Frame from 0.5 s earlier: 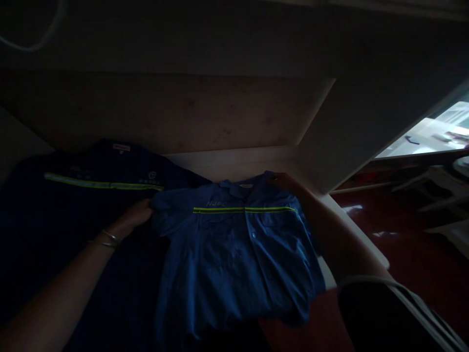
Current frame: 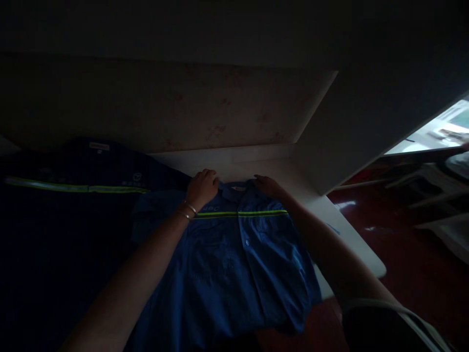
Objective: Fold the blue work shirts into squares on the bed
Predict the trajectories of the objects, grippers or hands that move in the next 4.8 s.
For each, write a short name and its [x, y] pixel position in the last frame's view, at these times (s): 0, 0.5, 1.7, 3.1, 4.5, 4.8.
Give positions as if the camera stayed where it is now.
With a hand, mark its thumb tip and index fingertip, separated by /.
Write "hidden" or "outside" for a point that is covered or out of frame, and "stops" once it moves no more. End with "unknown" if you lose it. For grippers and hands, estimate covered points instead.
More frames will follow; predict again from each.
left hand: [218, 182]/[215, 179] [202, 179]/[201, 179] [125, 231]/[126, 223] [173, 222]/[168, 207] [180, 197]/[176, 194] [182, 195]/[178, 197]
right hand: [256, 179]/[256, 173] [259, 177]/[259, 175] [244, 210]/[244, 200] [275, 199]/[275, 192] [268, 194]/[271, 191] [266, 190]/[267, 188]

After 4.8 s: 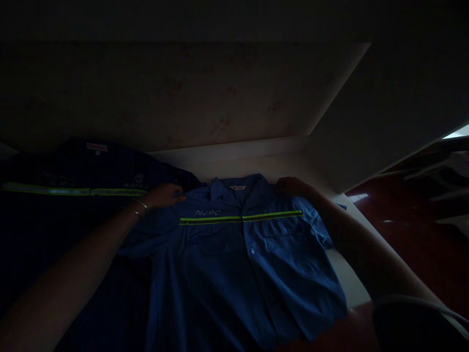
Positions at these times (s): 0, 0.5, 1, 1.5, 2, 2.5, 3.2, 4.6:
lighter blue work shirt with thin green stripe: [242, 266] [240, 246] [236, 243] [236, 242] [247, 233] [236, 242] [242, 242] [257, 246]
left hand: [187, 197]/[183, 198] [185, 172]/[184, 169] [204, 173]/[198, 171] [166, 175]/[164, 170] [149, 189]/[150, 187] [149, 170]/[141, 166] [214, 190]/[212, 187] [295, 191]/[290, 182]
right hand: [277, 187]/[278, 186] [273, 165]/[273, 162] [254, 165]/[256, 164] [240, 175]/[238, 171] [185, 174]/[184, 172] [193, 182]/[192, 181] [268, 197]/[263, 200] unknown

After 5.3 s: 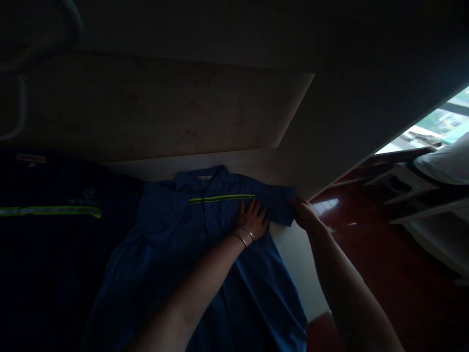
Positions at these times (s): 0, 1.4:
lighter blue work shirt with thin green stripe: [202, 256] [189, 263]
left hand: [271, 220]/[268, 208] [228, 231]/[224, 214]
right hand: [285, 198]/[286, 192] [261, 282]/[255, 263]

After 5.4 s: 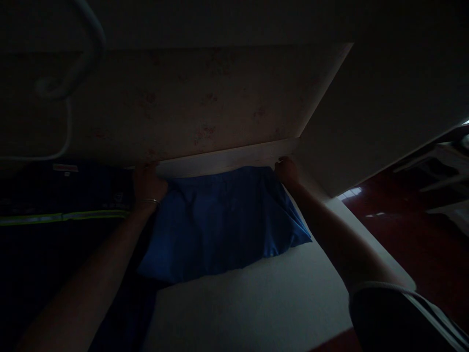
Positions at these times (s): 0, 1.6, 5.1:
lighter blue work shirt with thin green stripe: [224, 221] [270, 199] [269, 200]
dark navy work shirt with reflective stripe and logos: [55, 262] [55, 262] outside
left hand: [165, 179]/[163, 166] [234, 213]/[224, 201] [57, 236]/[65, 204]
right hand: [273, 164]/[276, 162] [313, 172]/[320, 163] [56, 340]/outside

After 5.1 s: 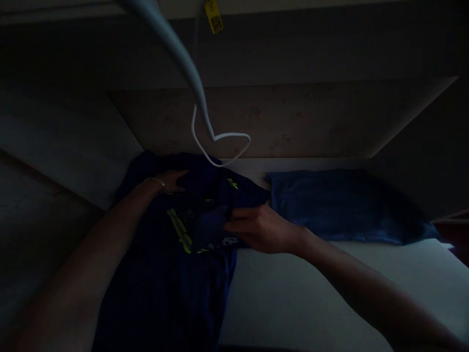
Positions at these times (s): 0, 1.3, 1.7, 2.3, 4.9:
dark navy work shirt with reflective stripe and logos: [187, 240] hidden hidden [285, 272] [271, 261]

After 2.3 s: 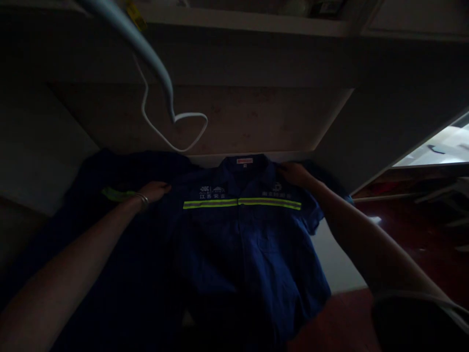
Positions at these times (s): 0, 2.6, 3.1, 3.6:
dark navy work shirt with reflective stripe and logos: [245, 249] [239, 244] [237, 247] [235, 250]

